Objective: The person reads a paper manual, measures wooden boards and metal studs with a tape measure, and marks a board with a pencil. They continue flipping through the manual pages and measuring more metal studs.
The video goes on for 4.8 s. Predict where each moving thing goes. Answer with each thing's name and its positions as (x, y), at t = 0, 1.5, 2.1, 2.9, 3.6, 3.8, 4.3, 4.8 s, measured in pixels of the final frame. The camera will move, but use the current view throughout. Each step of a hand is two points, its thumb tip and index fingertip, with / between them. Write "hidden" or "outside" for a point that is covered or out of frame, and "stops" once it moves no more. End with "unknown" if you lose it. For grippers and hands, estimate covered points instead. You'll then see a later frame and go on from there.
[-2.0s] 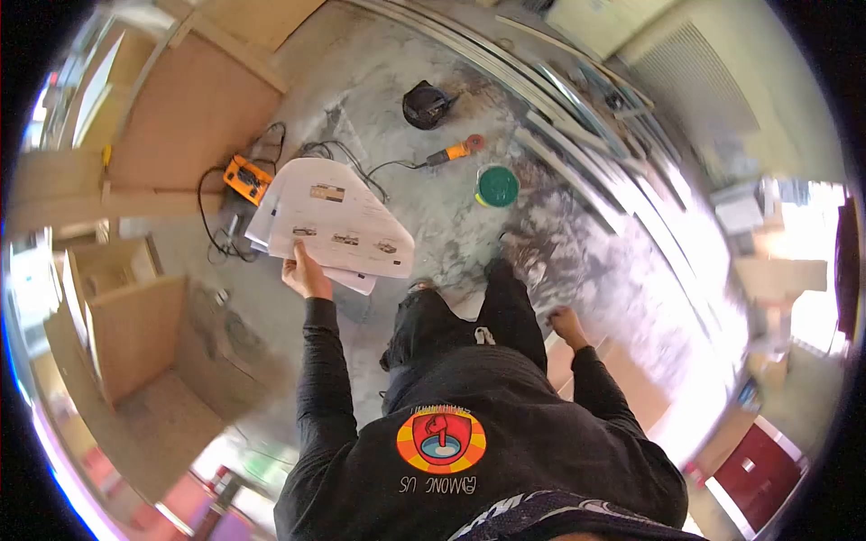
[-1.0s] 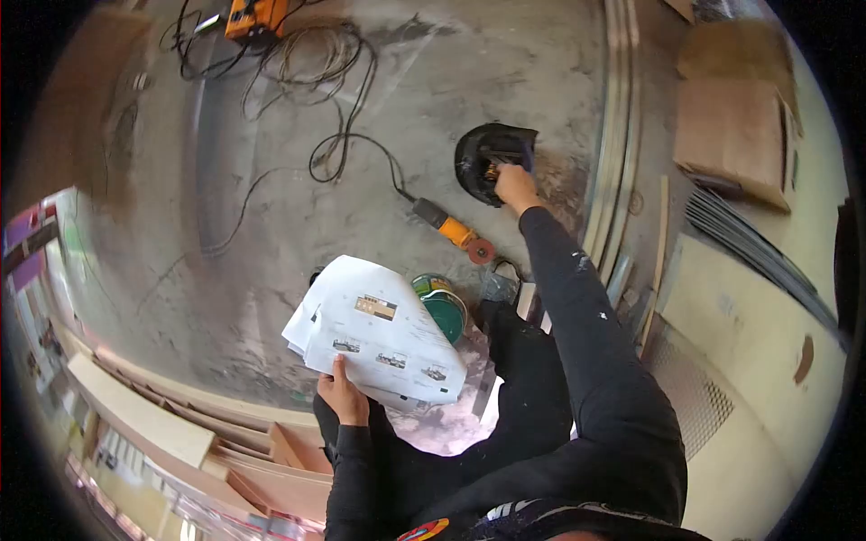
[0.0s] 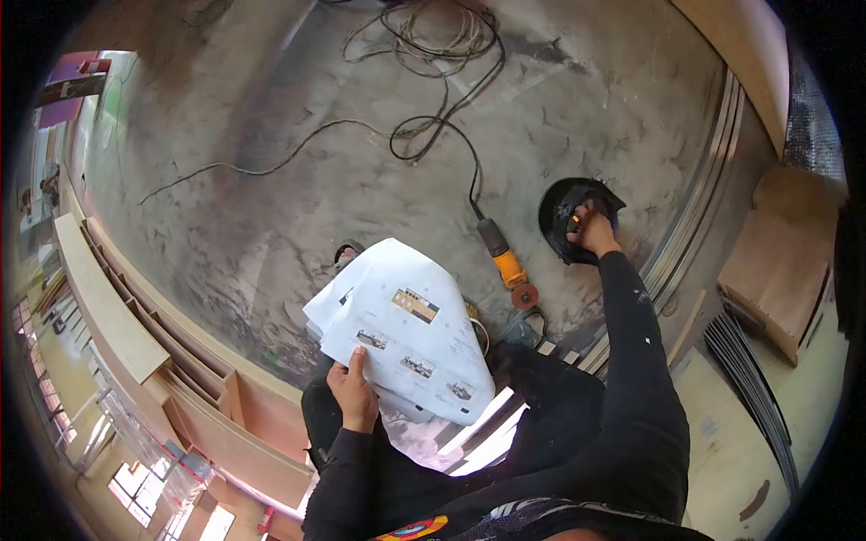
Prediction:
white paper manual: (402, 331) (173, 460) (102, 400) (56, 330) (68, 336) (73, 345) (86, 350) (79, 433)
orange and black tape measure: (576, 219) (134, 434) (84, 372) (48, 305) (30, 257) (31, 248) (43, 240) hidden
left hand: (359, 349)/(363, 342) (151, 452)/(145, 440) (93, 397)/(92, 388) (53, 330)/(56, 332) (70, 348)/(72, 350) (73, 351)/(78, 357) (87, 357)/(91, 362) (82, 446)/(87, 449)
right hand: (572, 236)/(580, 214) (130, 449)/(128, 433) (75, 375)/(82, 374) (48, 310)/(47, 302) (35, 253)/(38, 250) (29, 256)/(32, 252) (43, 253)/(44, 251) (24, 315)/(25, 310)

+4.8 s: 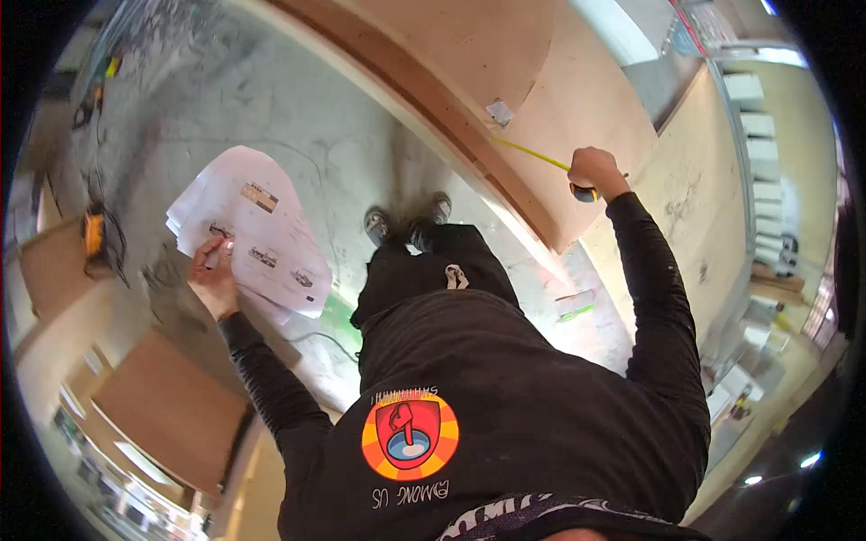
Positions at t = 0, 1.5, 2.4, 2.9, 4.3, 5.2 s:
white paper manual: (254, 230) (188, 364) (159, 420) outside hidden hidden
orange and black tape measure: (583, 189) (377, 241) (468, 263) (638, 299) hidden hidden
left hand: (229, 241)/(219, 239) (182, 379)/(180, 378) (154, 438)/(150, 436) outside unknown
right hand: (579, 175)/(581, 174) (364, 233)/(372, 224) (452, 250)/(458, 242) (636, 281)/(638, 277) unknown

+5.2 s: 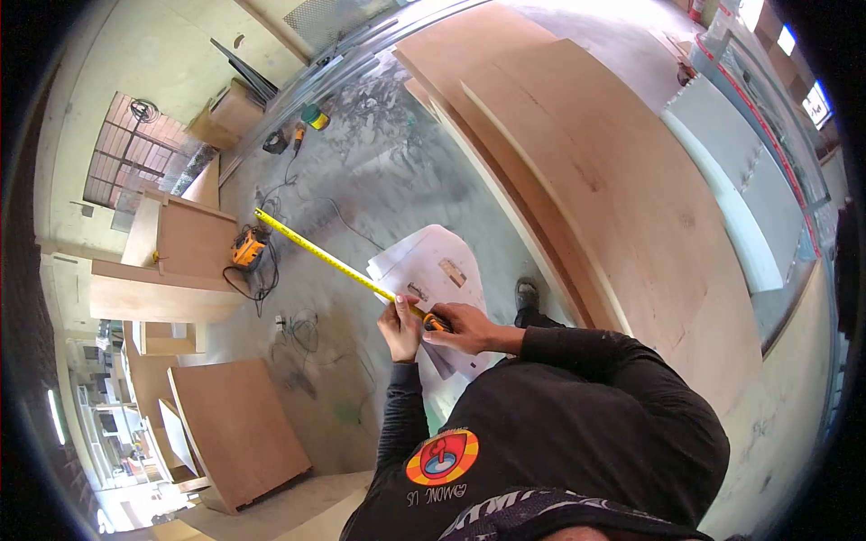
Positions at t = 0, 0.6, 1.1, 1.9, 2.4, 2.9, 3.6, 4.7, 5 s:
white paper manual: (436, 284) (428, 84) (459, 41) (533, 42) (530, 41) (528, 40) (523, 38) (526, 45) (528, 46)
orange and black tape measure: (437, 323) (417, 95) (449, 44) (527, 39) (525, 39) (523, 37) (519, 36) (521, 43) (524, 45)
small pencil: hidden hidden (537, 89) (592, 102) (588, 96) (587, 95) (585, 93) (591, 100) (593, 101)
left hand: (398, 295)/(415, 303) (399, 82)/(409, 91) (440, 31)/(444, 40) (520, 26)/(520, 34) (517, 26)/(518, 34) (517, 24)/(516, 33) (511, 23)/(511, 32) (513, 30)/(514, 39) (516, 31)/(516, 40)
right hand: (430, 338)/(436, 322) (463, 85)/(460, 86) (539, 87)/(536, 88) (591, 101)/(592, 102) (587, 94)/(588, 96) (586, 94)/(587, 96) (584, 93)/(585, 95) (588, 99)/(589, 101) (592, 100)/(593, 102)

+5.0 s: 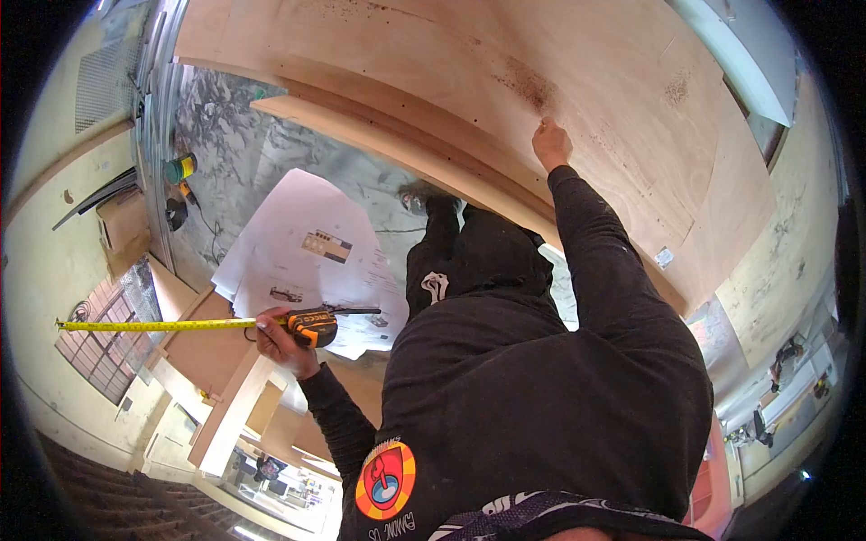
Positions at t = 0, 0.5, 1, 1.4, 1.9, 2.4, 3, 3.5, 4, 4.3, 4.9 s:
white paper manual: (313, 264) (313, 264) (311, 264) (309, 264) (303, 265) (307, 276) (273, 269) stops
orange and black tape measure: (311, 327) (312, 328) (310, 327) (308, 327) (304, 326) (308, 338) (274, 326) (269, 324) stops
small pencil: (544, 123) (526, 133) (527, 135) (525, 133) (521, 133) (524, 137) (497, 133) (493, 130) (493, 130) (494, 132) (501, 128)
left hand: (254, 321)/(282, 312) (253, 323)/(282, 313) (252, 321)/(280, 314) (252, 320)/(280, 313) (249, 320)/(275, 313) (252, 333)/(279, 324) (223, 320)/(248, 313) (219, 317)/(245, 310) stops
right hand: (541, 126)/(544, 125) (524, 138)/(529, 135) (525, 136)/(527, 137) (523, 137)/(525, 138) (519, 136)/(520, 136) (521, 142)/(524, 139) (494, 137)/(498, 135) (491, 133)/(495, 133) (490, 134)/(493, 134) (491, 136)/(495, 138) (498, 133)/(503, 132)

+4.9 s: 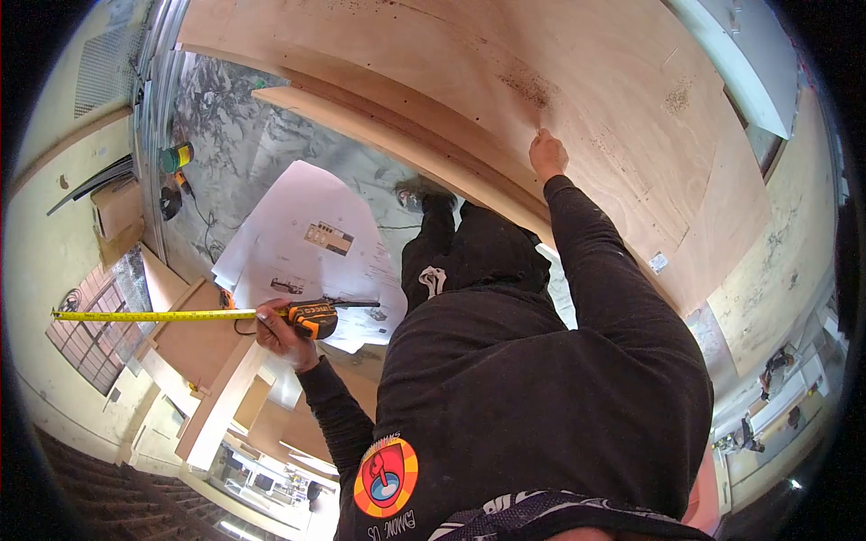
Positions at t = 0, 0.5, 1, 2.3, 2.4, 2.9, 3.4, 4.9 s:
white paper manual: (314, 257) (310, 257) (306, 256) (304, 258) (304, 259) (301, 263) (280, 276) (189, 460)
orange and black tape measure: (313, 319) (309, 319) (305, 319) (303, 319) (302, 320) (301, 323) (285, 329) (201, 471)
small pencil: (540, 131) (531, 132) (530, 136) (515, 142) (518, 139) (523, 147) (512, 147) hidden
left hand: (256, 310)/(284, 303) (252, 311)/(281, 303) (249, 311)/(277, 304) (248, 311)/(277, 303) (247, 313)/(276, 305) (250, 313)/(274, 308) (237, 323)/(260, 315) (192, 472)/(198, 466)
right hand: (537, 136)/(540, 135) (530, 139)/(532, 133) (527, 139)/(531, 137) (513, 148)/(516, 143) (516, 148)/(519, 144) (520, 152)/(524, 148) (508, 154)/(513, 149) (285, 430)/(287, 421)

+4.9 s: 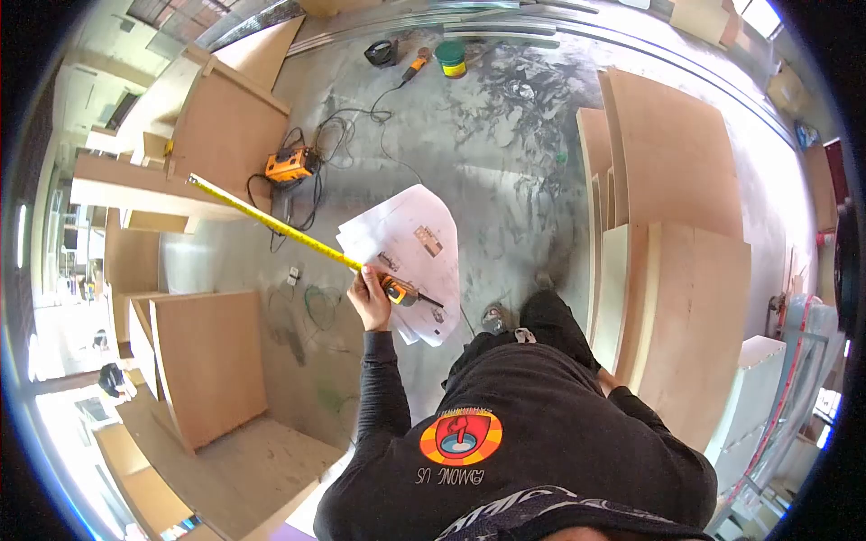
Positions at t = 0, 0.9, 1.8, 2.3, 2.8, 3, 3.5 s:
white paper manual: (406, 261) outside outside outside outside outside outside
orange and black tape measure: (398, 289) (373, 2) outside outside outside outside outside
left hand: (364, 266)/(383, 275) outside/(364, 0) outside outside outside outside outside
right hand: (585, 374)/(583, 370) (531, 73)/(535, 81) outside outside outside outside outside

